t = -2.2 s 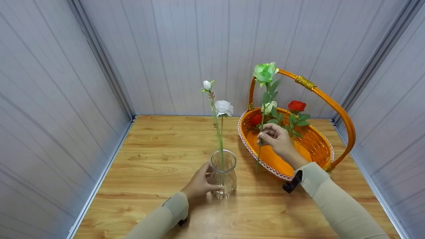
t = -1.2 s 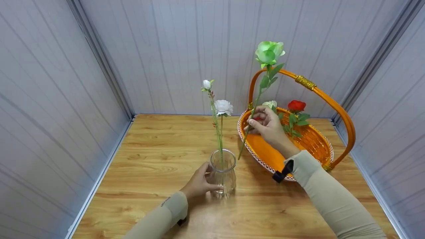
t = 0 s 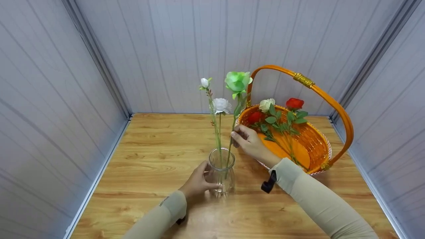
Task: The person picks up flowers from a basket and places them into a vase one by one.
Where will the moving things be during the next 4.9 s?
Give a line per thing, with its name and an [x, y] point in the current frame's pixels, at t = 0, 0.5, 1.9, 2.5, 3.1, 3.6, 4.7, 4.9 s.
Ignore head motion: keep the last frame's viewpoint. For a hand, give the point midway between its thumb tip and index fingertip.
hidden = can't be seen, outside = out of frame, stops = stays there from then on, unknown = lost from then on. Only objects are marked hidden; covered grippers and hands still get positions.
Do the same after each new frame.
light green rose: [237, 108] [230, 122] [233, 129] stops
right hand: [229, 134] [225, 144] [254, 136] [264, 134] [274, 130] [282, 132] [285, 142] [284, 144]

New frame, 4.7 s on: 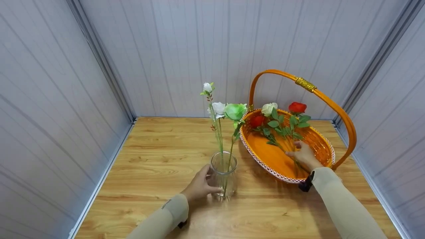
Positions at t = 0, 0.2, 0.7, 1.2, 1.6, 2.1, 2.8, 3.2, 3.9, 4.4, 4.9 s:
large red rose: [295, 123] [295, 123] [295, 123] [296, 123] [301, 123] [298, 116] [286, 112] [278, 112] [267, 113] [265, 106] [270, 99]
right hand: [288, 146] [287, 148] [288, 149] [292, 141] [299, 135] [296, 131] [285, 130] [275, 134] [263, 139] [259, 135] [257, 127]

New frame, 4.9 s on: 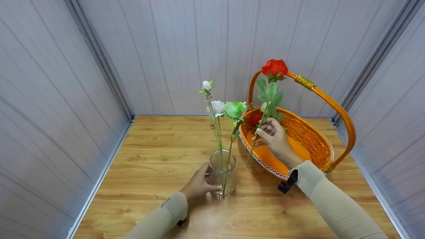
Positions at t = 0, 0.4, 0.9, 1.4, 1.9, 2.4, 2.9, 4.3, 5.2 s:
large red rose: [270, 97] [269, 94] [261, 96] [248, 104] [235, 119] [231, 127] [226, 133] stops
right hand: [256, 125] [251, 124] [245, 126] [236, 136] [228, 147] [225, 154] [229, 154] [261, 142] [280, 140]

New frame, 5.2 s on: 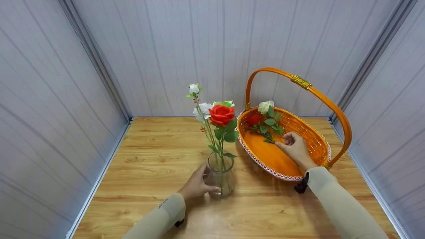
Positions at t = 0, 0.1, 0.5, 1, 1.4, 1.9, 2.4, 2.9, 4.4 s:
cream rose: [273, 121] [273, 121] [273, 121] [273, 121] [273, 121] [273, 121] [274, 120] [276, 116] [277, 105]
right hand: [277, 140] [278, 140] [281, 141] [282, 143] [283, 145] [284, 149] [287, 145] [289, 138] [279, 129]

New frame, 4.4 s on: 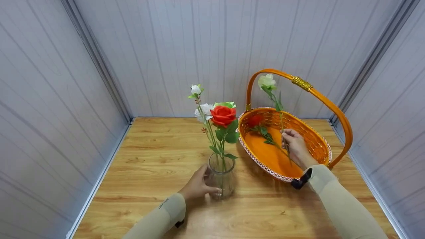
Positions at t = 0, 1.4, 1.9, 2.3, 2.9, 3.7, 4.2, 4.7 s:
cream rose: [278, 106] [259, 113] [255, 105] [254, 98] [260, 93] [251, 99] [243, 110] [241, 118]
right hand: [279, 131] [253, 144] [249, 138] [245, 131] [243, 126] [237, 134] [232, 143] [228, 153]

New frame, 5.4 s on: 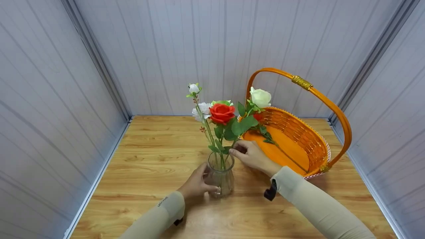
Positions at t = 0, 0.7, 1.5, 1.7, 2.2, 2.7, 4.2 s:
cream rose: [246, 121] [242, 131] stops
right hand: [229, 151] [238, 151] [254, 148] [258, 148] [267, 146] [274, 146] [280, 156]

